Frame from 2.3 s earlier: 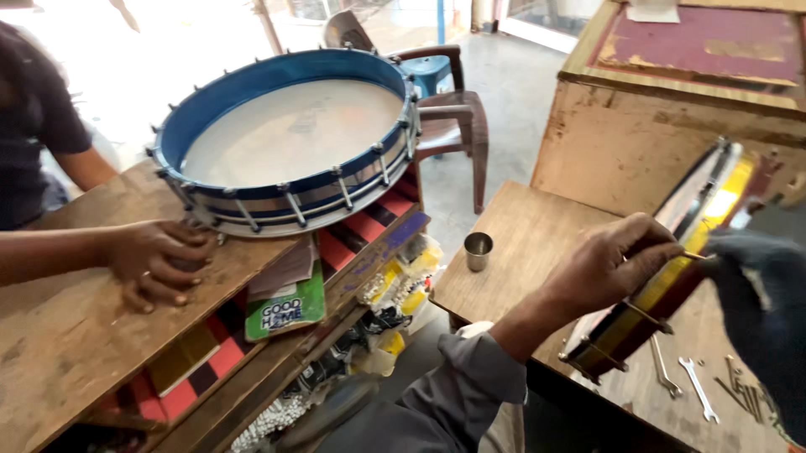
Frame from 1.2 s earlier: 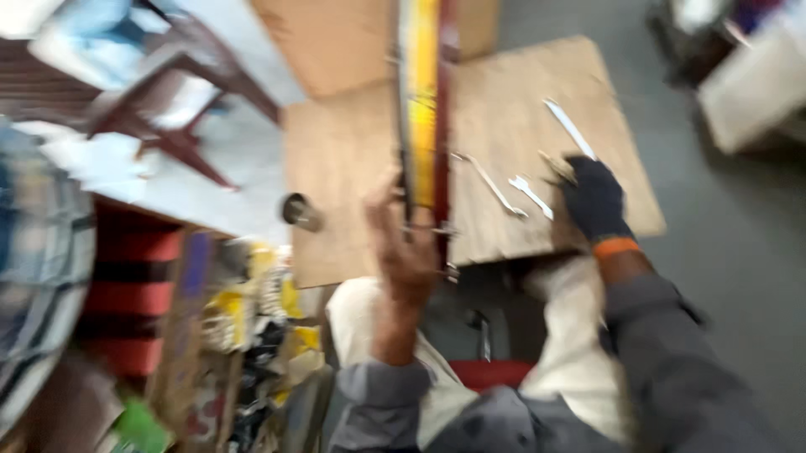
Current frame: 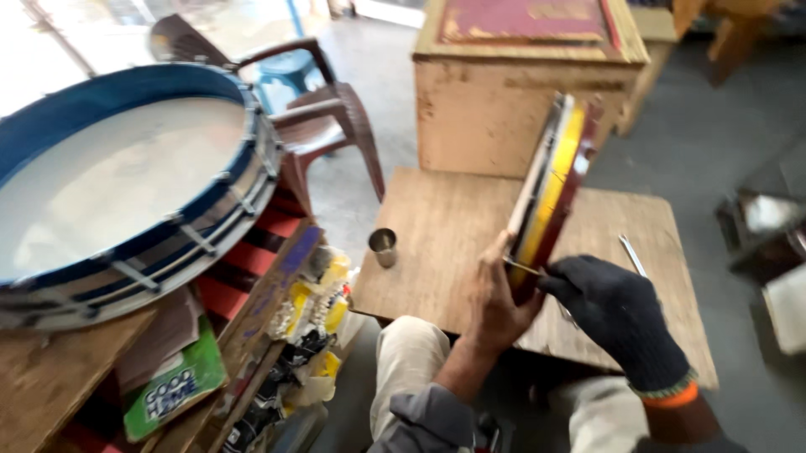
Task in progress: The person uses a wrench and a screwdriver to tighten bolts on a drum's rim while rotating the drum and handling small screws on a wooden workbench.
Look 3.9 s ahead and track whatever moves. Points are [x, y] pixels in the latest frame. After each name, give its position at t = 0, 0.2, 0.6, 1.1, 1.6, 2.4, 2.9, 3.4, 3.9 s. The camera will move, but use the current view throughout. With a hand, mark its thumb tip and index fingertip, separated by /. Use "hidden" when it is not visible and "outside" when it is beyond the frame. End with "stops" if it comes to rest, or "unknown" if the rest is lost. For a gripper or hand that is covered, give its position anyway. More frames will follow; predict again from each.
left hand: [543, 284]/[504, 232] [535, 292]/[502, 236] [535, 292]/[500, 235] [547, 295]/[517, 241] [541, 291]/[507, 241] [543, 289]/[509, 237] [546, 269]/[513, 219] [545, 268]/[513, 217] [546, 261]/[505, 221]
right hand: [542, 284]/[549, 270] [541, 282]/[548, 269] [557, 282]/[554, 270] [583, 327]/[596, 321] [588, 325]/[595, 317] [591, 321]/[596, 316] [603, 325]/[610, 321] [613, 313]/[616, 316] [670, 261]/[664, 259]

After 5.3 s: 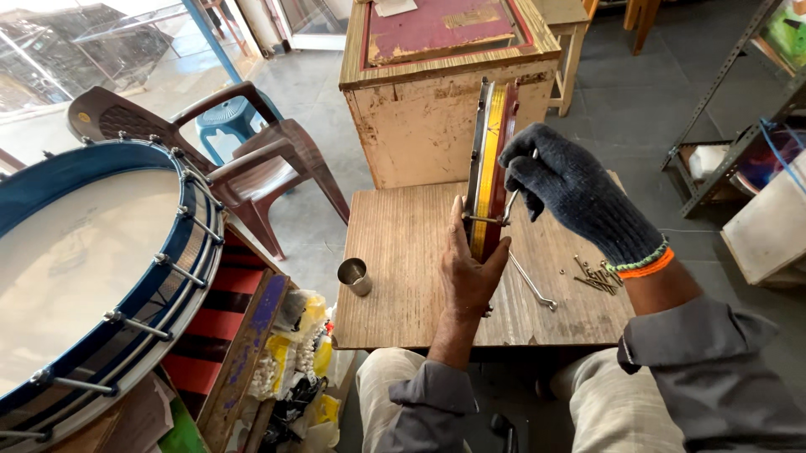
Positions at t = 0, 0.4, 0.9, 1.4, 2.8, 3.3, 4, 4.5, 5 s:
yellow and maroon frame drum: [490, 170] [489, 164] [484, 161] [494, 161] [498, 156] [482, 166] [485, 170] [481, 163] [486, 171]
small open-end wrench: [513, 199] [508, 176] hidden hidden [554, 188] [530, 189] [506, 198] [495, 213] [562, 176]
left hand: [507, 243]/[453, 200] [511, 235]/[457, 194] [511, 213]/[452, 177] [509, 226]/[506, 215] [519, 209]/[510, 206] [500, 228]/[441, 179] [506, 230]/[458, 194] [507, 215]/[452, 173] [506, 226]/[457, 180]
right hand: [513, 166]/[511, 169] [494, 161]/[492, 162] [509, 252]/[497, 235] [511, 237]/[508, 182] [581, 179]/[578, 181] [557, 144]/[548, 145] [492, 159]/[496, 164] [469, 279]/[467, 271] [571, 157]/[580, 149]

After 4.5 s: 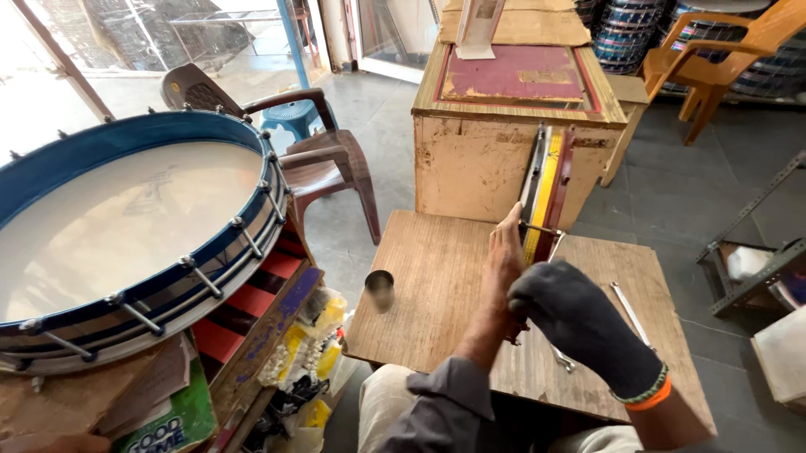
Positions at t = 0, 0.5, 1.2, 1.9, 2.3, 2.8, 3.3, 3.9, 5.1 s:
yellow and maroon frame drum: [544, 201] [547, 209] [550, 206] [547, 190] [557, 202] [547, 194] [529, 196] [544, 220] [547, 206]
small open-end wrench: [554, 249] [634, 226] [582, 217] [582, 242] [582, 255] [553, 249] [541, 230] [602, 288] [561, 276]
left hand: [560, 256]/[514, 205] [556, 266]/[517, 212] [556, 269]/[519, 215] [566, 262]/[519, 209] [567, 260]/[525, 203] [552, 262]/[512, 208] [539, 254]/[506, 217] [539, 282]/[503, 234] [540, 282]/[507, 232]
right hand: [516, 307]/[517, 298] [648, 210]/[657, 205] [577, 174]/[580, 182] [539, 238]/[555, 237] [593, 292]/[596, 283] [556, 276]/[550, 264] [550, 209]/[545, 208] [583, 321]/[589, 300] [565, 277]/[570, 276]

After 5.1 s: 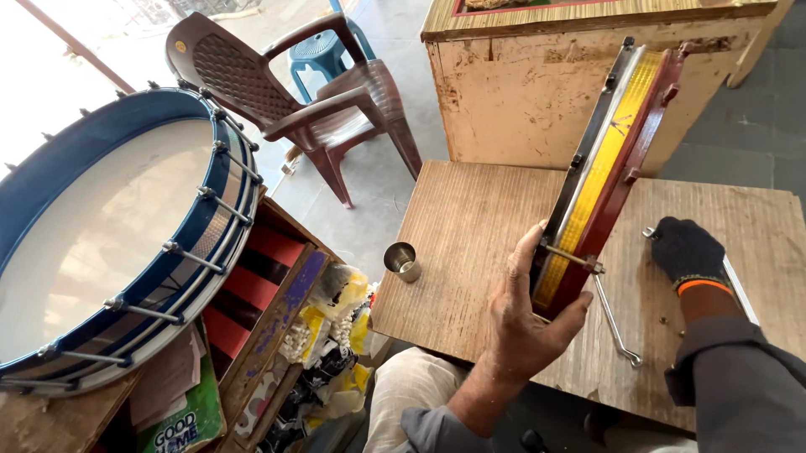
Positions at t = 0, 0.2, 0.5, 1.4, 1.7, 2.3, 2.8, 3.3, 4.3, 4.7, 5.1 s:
yellow and maroon frame drum: [604, 182] [608, 176] [610, 178] [609, 202] [598, 196] [598, 199] [588, 174] [601, 174] [551, 200] [561, 288] [567, 260]
small open-end wrench: [651, 233] [641, 232] [652, 236] [742, 267] [677, 293] [622, 250] [592, 260] [717, 302] [576, 438] [618, 439] [677, 441]
left hand: [589, 295]/[536, 227] [591, 294]/[536, 228] [595, 294]/[539, 227] [610, 288]/[550, 223] [605, 284]/[542, 220] [607, 289]/[545, 222] [596, 265]/[531, 206] [607, 260]/[542, 187] [556, 337]/[501, 291] [596, 425]/[519, 335] [585, 388]/[521, 313]
right hand: [656, 235]/[664, 233] [635, 236]/[647, 227] [635, 240]/[643, 230] outside [751, 219]/[722, 217] [649, 161]/[639, 186] [555, 321]/[563, 308] [685, 312]/[676, 271] outside/[568, 401] [558, 381]/[553, 355] outside/[698, 443]

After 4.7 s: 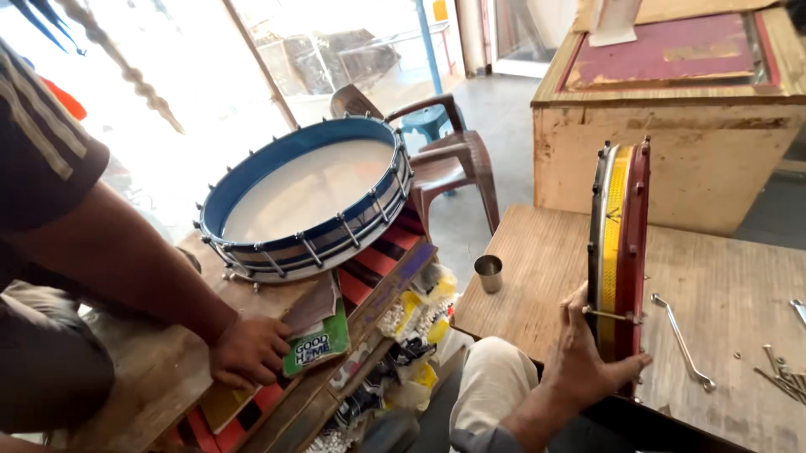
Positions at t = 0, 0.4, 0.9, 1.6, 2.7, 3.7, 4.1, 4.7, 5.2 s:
yellow and maroon frame drum: [620, 252] [626, 229] [650, 241] [654, 233] [651, 223] [647, 220] [651, 222] [654, 217] [648, 233]
small open-end wrench: [661, 408] [710, 390] [756, 346] [670, 288] [658, 327] [649, 355] [701, 360] [688, 352] [671, 342]
left hand: [643, 355]/[585, 285] [635, 328]/[590, 263] [647, 333]/[610, 263] [653, 332]/[611, 272] [645, 310]/[603, 253] [642, 311]/[602, 257] [641, 312]/[599, 256] [639, 315]/[598, 262] [592, 283]/[595, 262]
right hand: [609, 352]/[605, 336] [733, 415]/[728, 392] [788, 351]/[789, 346] [714, 276]/[719, 279] [661, 353]/[658, 334] [611, 384]/[619, 369] [699, 384]/[685, 374] [657, 305]/[660, 296] [657, 299]/[664, 291]

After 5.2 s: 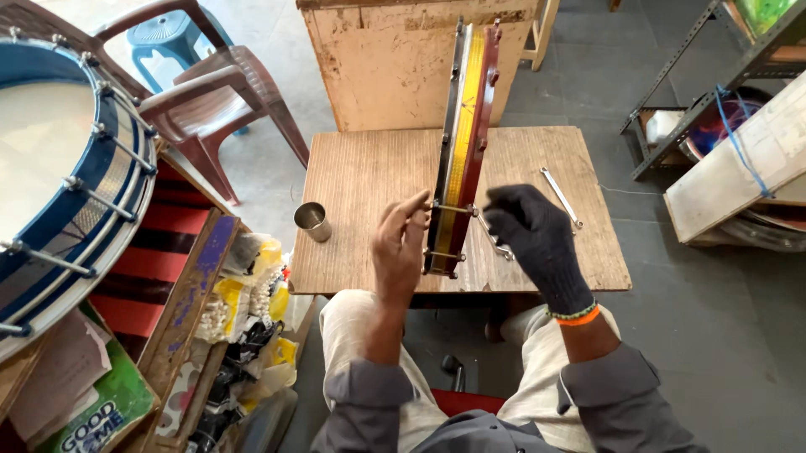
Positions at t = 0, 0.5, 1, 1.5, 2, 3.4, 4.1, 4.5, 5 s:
yellow and maroon frame drum: [463, 151] [458, 149] [468, 153] [461, 123] [452, 153] [444, 171] stops
left hand: [426, 214]/[424, 192] [428, 211]/[428, 204] [437, 209]/[432, 199] [470, 210]/[431, 178] [455, 178]/[427, 153] [427, 166]/[425, 164] [429, 149]/[422, 160] [424, 147]/[423, 156] [418, 150]/[424, 171]
right hand: [484, 215]/[487, 206] [479, 214]/[477, 209] [481, 216]/[480, 213] [477, 200]/[479, 192] [483, 167]/[486, 160] [472, 179]/[482, 169] [471, 176]/[474, 160] [472, 180]/[475, 163] [467, 181]/[470, 166]

